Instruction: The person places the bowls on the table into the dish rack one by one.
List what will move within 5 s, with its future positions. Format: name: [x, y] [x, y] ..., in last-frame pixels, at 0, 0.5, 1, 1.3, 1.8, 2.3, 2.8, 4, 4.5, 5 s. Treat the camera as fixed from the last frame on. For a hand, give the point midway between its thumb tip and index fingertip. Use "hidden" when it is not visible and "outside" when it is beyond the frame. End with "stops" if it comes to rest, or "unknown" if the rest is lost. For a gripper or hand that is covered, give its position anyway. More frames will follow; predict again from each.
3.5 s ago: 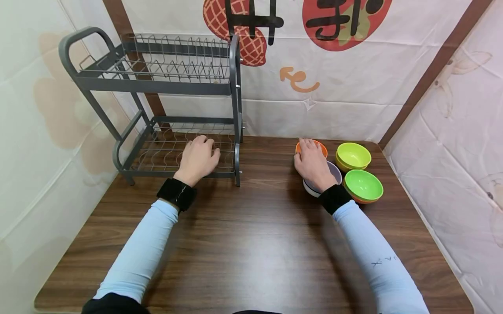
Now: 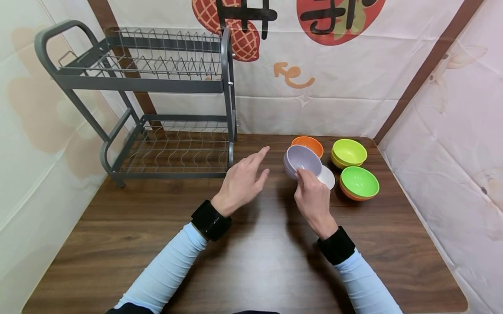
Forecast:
purple bowl: [303, 161] [282, 156] [265, 151] [251, 150] [233, 151] [218, 151] [195, 145] [144, 122] [146, 123] [148, 123]
left hand: [258, 158] [246, 157] [233, 157] [226, 159] [217, 156] [207, 155] [188, 150] [136, 123] stops
right hand: [286, 173] [267, 169] [252, 165] [240, 165] [225, 165] [214, 166] [208, 164] [213, 165] stops

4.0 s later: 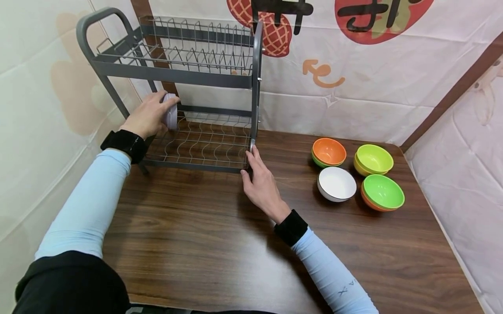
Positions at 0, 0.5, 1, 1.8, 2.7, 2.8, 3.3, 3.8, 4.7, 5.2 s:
left hand: [163, 114] [163, 114] [161, 112] [160, 112] [211, 150] [219, 160] [241, 169] [274, 175] [310, 182] [314, 184]
right hand: [234, 160] [234, 162] [235, 161] [235, 162] [245, 168] [245, 170] [258, 171] [303, 179] [321, 197] [323, 198]

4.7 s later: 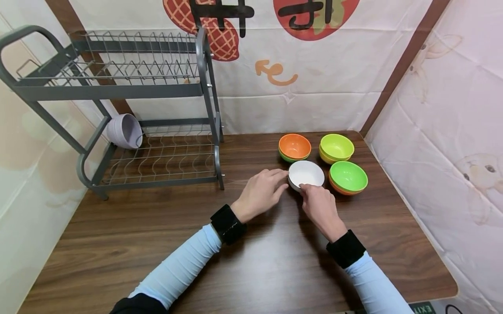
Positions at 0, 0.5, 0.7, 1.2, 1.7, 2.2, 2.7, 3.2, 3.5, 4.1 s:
white bowl with dark rim: [306, 176] [307, 176] [307, 176] [309, 171] [302, 164] [284, 162] [268, 159] [252, 157] [244, 157] [233, 159]
left hand: [278, 179] [282, 181] [281, 179] [275, 173] [265, 166] [249, 164] [237, 162] [225, 163] [223, 164] [220, 165]
right hand: [291, 192] [293, 193] [294, 192] [295, 185] [289, 180] [273, 177] [257, 175] [242, 175] [235, 176] [227, 178]

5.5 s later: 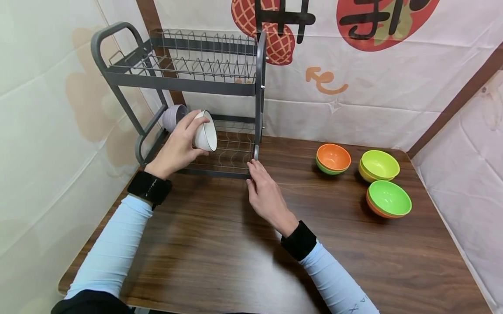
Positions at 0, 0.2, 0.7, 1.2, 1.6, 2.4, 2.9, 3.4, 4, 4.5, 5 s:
white bowl with dark rim: [204, 132] [200, 126] [198, 120] [199, 123] [200, 124] stops
left hand: [199, 137] [193, 131] [192, 123] [193, 124] [193, 124] [190, 124] [190, 123] [198, 121] [225, 143] [263, 164] [299, 180]
right hand: [238, 171] [236, 171] [235, 169] [237, 169] [237, 169] [238, 169] [238, 168] [238, 168] [251, 172] [278, 181] [310, 185]

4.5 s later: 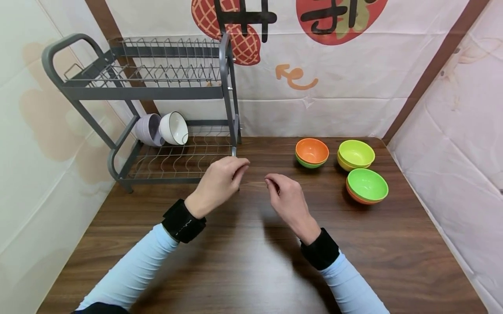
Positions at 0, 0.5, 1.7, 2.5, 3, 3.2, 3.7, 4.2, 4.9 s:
bright green bowl: [367, 185] [367, 185] [368, 183] [371, 183] [371, 176] [365, 172] [353, 166] [340, 161] [326, 160]
left hand: [238, 165] [276, 177] [317, 178] [318, 178] [315, 173] [312, 171] [305, 168] [298, 164] [286, 162]
right hand: [256, 180] [288, 181] [349, 199] [353, 193] [352, 188] [347, 184] [336, 179] [324, 176] [311, 177]

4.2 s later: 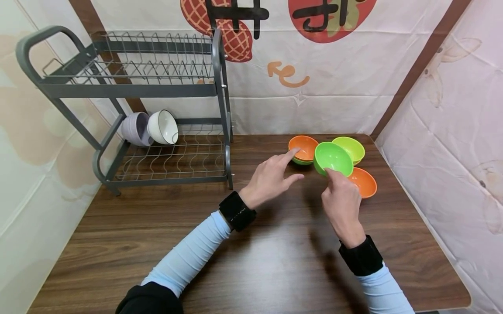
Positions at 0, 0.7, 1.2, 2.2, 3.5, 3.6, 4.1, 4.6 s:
bright green bowl: [333, 160] [319, 158] [304, 158] [275, 157] [185, 146] [184, 143] [185, 131] [189, 129]
left hand: [291, 163] [279, 161] [276, 162] [262, 161] [185, 149] [184, 145] [180, 131] [184, 129]
right hand: [317, 174] [305, 176] [292, 178] [265, 176] [217, 176] [217, 177] stops

